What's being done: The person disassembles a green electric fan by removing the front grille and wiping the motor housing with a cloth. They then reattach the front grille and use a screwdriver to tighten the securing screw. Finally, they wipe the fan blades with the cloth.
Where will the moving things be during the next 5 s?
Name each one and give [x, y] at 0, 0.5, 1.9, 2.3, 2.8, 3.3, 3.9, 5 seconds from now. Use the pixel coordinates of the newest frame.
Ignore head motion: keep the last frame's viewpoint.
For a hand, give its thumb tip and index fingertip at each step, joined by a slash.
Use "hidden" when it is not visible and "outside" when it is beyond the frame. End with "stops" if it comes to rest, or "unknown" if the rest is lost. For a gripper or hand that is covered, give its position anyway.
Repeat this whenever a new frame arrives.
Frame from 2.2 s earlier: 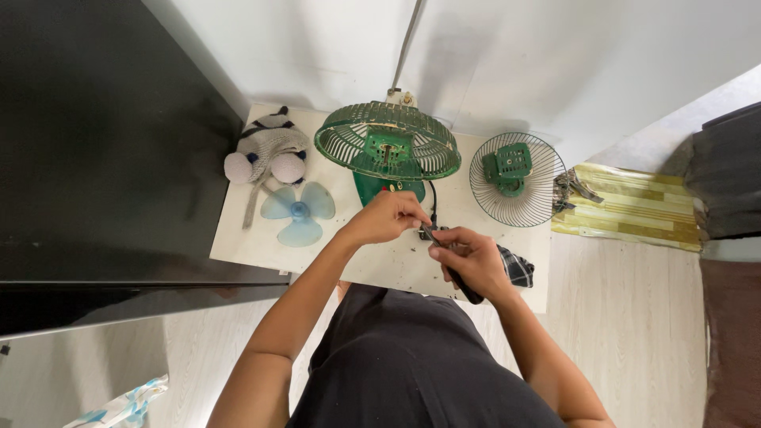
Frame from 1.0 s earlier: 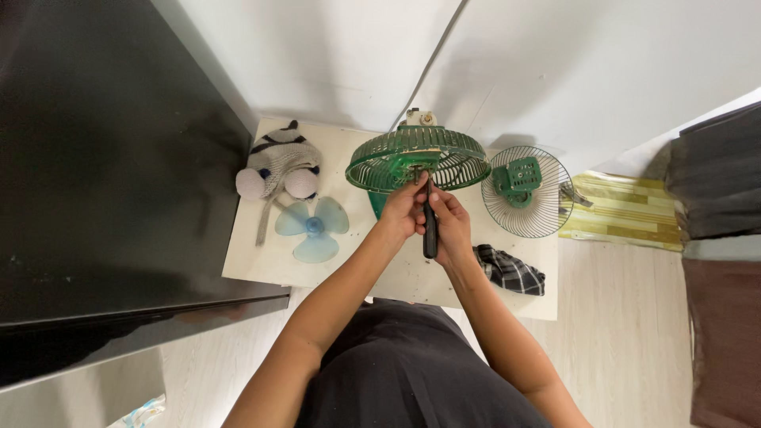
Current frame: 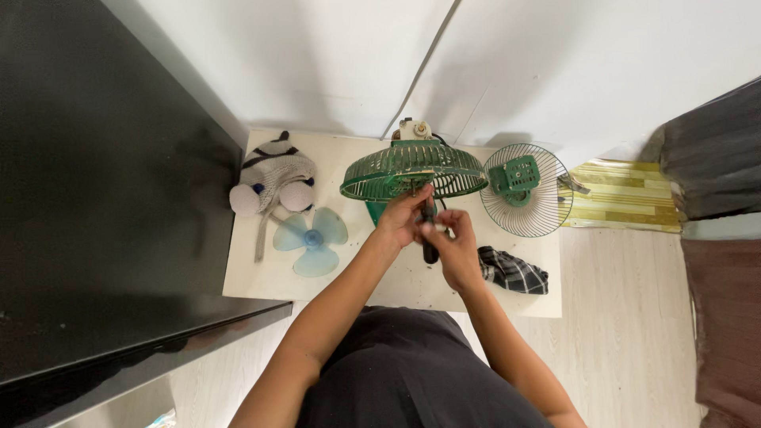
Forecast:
left hand: [426, 188]/[426, 189] [421, 205]/[432, 204] [430, 217]/[432, 205] [432, 216]/[437, 205] [432, 208]/[432, 204] [429, 207]/[429, 203] stops
right hand: [426, 227]/[437, 216] [443, 246]/[431, 232] [431, 249]/[444, 232] [437, 242]/[439, 231] [433, 240]/[440, 226] [418, 240]/[437, 225] [417, 242]/[437, 222] [439, 226]/[437, 221]

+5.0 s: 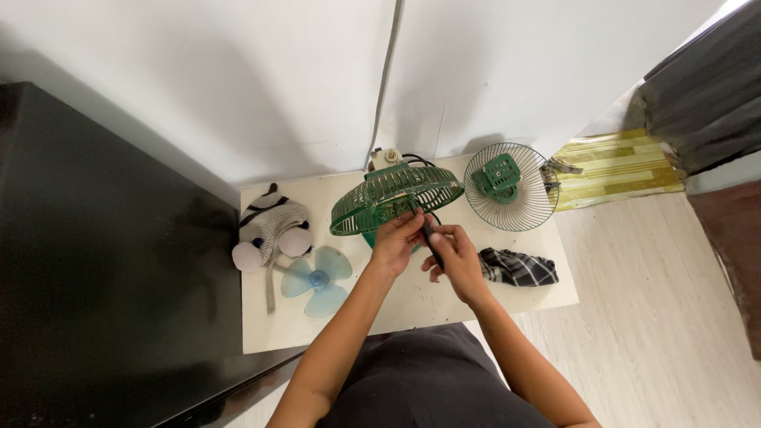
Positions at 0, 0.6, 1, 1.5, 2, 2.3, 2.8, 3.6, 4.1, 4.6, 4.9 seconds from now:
black-handled screwdriver: [429, 237] [427, 233] [425, 224] [427, 223] [420, 217] [427, 251] [422, 214] [431, 249] [460, 246] [432, 224] [432, 220]
green electric fan: [396, 200] [396, 200] [396, 200] [399, 207] [399, 208] [396, 209] [398, 208] [395, 209] [376, 202] stops
left hand: [420, 217]/[421, 213] [415, 219]/[419, 212] [354, 281]/[360, 275] [406, 165]/[406, 164] [403, 166]/[406, 163] [401, 167]/[405, 164] [401, 167]/[405, 165] [399, 170]/[404, 165] [391, 158]/[393, 133] [341, 263]/[339, 258] [413, 264]/[412, 255]
right hand: [434, 238]/[433, 232] [423, 237]/[430, 228] [421, 233]/[423, 212] [418, 229]/[424, 216] [417, 215]/[421, 222] [416, 213]/[416, 226] [417, 218]/[421, 210] [418, 211]/[414, 217] [444, 225]/[441, 234] [435, 231]/[435, 223] [437, 226]/[441, 223]

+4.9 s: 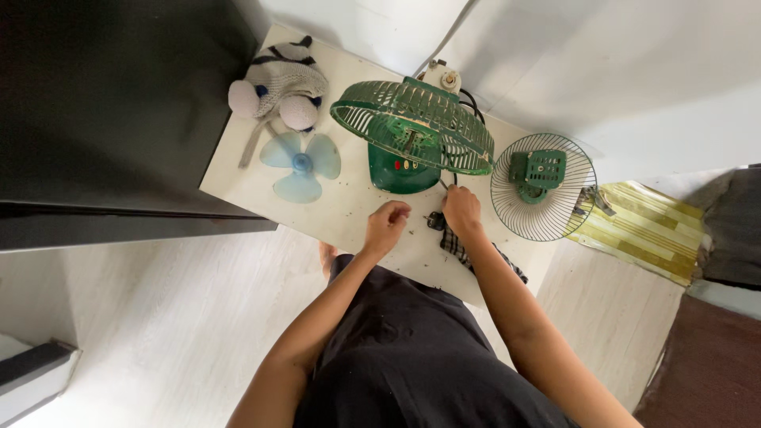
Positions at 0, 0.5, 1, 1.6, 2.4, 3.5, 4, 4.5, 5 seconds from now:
black-handled screwdriver: [446, 188] [462, 233] [426, 226] [386, 223] [384, 210] [375, 183] [387, 186] stops
left hand: [402, 215]/[408, 206] [442, 208]/[448, 199] [412, 208]/[417, 203] [378, 200]/[387, 198] [411, 157]/[414, 162] [413, 145]/[407, 149] [418, 146]/[417, 150] [407, 168]/[410, 165] [401, 179]/[415, 167]
right hand: [447, 196]/[452, 196] [451, 208]/[450, 206] [429, 235]/[427, 208] [386, 229]/[389, 205] [402, 180]/[411, 164] [373, 190]/[396, 188] [375, 197]/[396, 184] [366, 195]/[395, 187] [378, 199]/[396, 189]

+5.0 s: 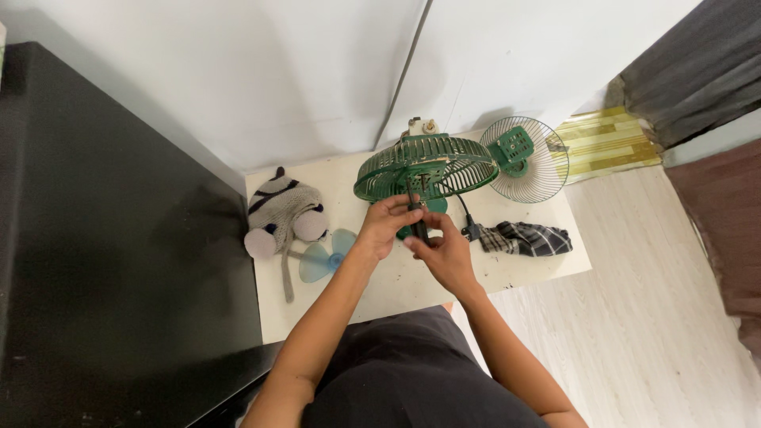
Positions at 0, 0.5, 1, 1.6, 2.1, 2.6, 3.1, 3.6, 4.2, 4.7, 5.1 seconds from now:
black-handled screwdriver: [417, 222] [418, 220] [415, 223] [410, 226] [418, 222] [423, 219] [416, 218] [413, 205] [416, 201] [411, 208] [425, 227]
left hand: [419, 211]/[420, 196] [420, 211]/[416, 195] [420, 217]/[422, 199] [406, 217]/[417, 199] [406, 216]/[420, 198] [413, 211]/[417, 197] [389, 227]/[390, 213] [411, 131]/[425, 120] [388, 143]/[392, 140] [393, 144]/[398, 145] [391, 141]/[398, 142]
right hand: [415, 237]/[422, 221] [419, 233]/[425, 231] [420, 229]/[410, 236] [417, 225]/[415, 246] [427, 224]/[411, 236] [416, 233]/[424, 228] [409, 228]/[424, 209] [411, 221]/[413, 191] [415, 215]/[414, 190] [413, 199]/[405, 207] [414, 195]/[410, 203]

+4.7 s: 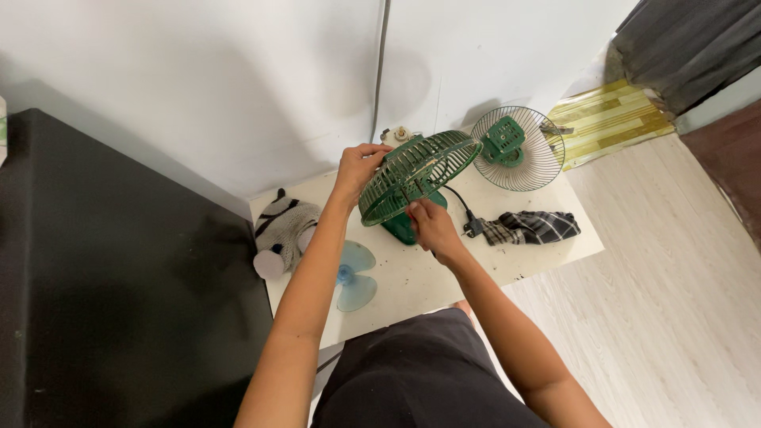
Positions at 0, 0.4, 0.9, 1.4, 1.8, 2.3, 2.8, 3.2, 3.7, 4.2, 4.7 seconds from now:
black-handled screwdriver: [414, 212] [429, 228] [430, 195] [443, 231] [424, 197] [435, 229] [435, 227] [438, 224] [430, 224] [426, 205] [423, 192]
green electric fan: [416, 182] [418, 176] [428, 171] [430, 175] [431, 172] [424, 172] stops
left hand: [386, 151]/[392, 151] [385, 149]/[393, 149] [392, 154]/[397, 152] [391, 157]/[398, 153] [391, 156]/[398, 152] [358, 182]/[360, 175] [428, 224]/[434, 224] [420, 210]/[424, 220] [411, 192]/[417, 196] [387, 144]/[387, 127] [402, 142]/[404, 125]
right hand: [414, 202]/[408, 211] [415, 198]/[411, 207] [426, 200]/[427, 191] [425, 198]/[420, 206] [420, 198]/[419, 200] [419, 193]/[415, 207] [421, 190]/[412, 203] [424, 194]/[426, 204] [418, 215]/[419, 204] [416, 200]/[422, 209] [419, 195]/[426, 188]

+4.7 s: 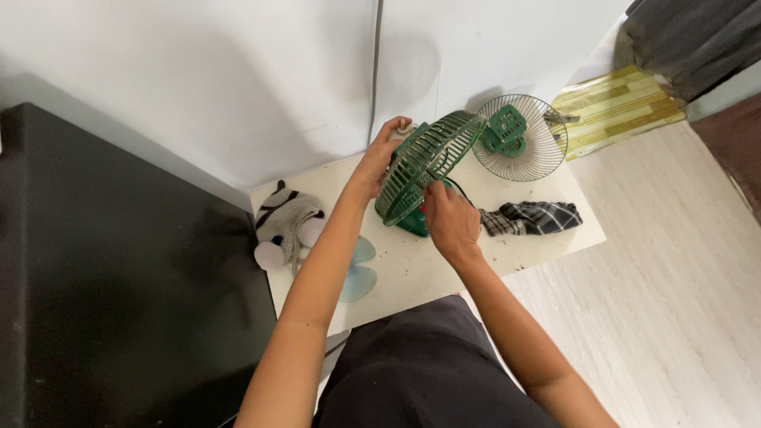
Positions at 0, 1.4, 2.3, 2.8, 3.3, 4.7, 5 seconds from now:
black-handled screwdriver: [429, 188] [444, 221] [450, 226] [468, 185] [461, 174] [457, 170] [483, 204]
green electric fan: [426, 170] [436, 165] [448, 161] stops
left hand: [408, 136]/[410, 119] [413, 139]/[417, 121] [420, 141]/[424, 121] stops
right hand: [425, 191]/[432, 184] [425, 196]/[429, 190] [431, 191]/[427, 203] [467, 182]/[457, 186] [460, 174]/[457, 175] [459, 174]/[454, 171] [454, 172]/[453, 186]

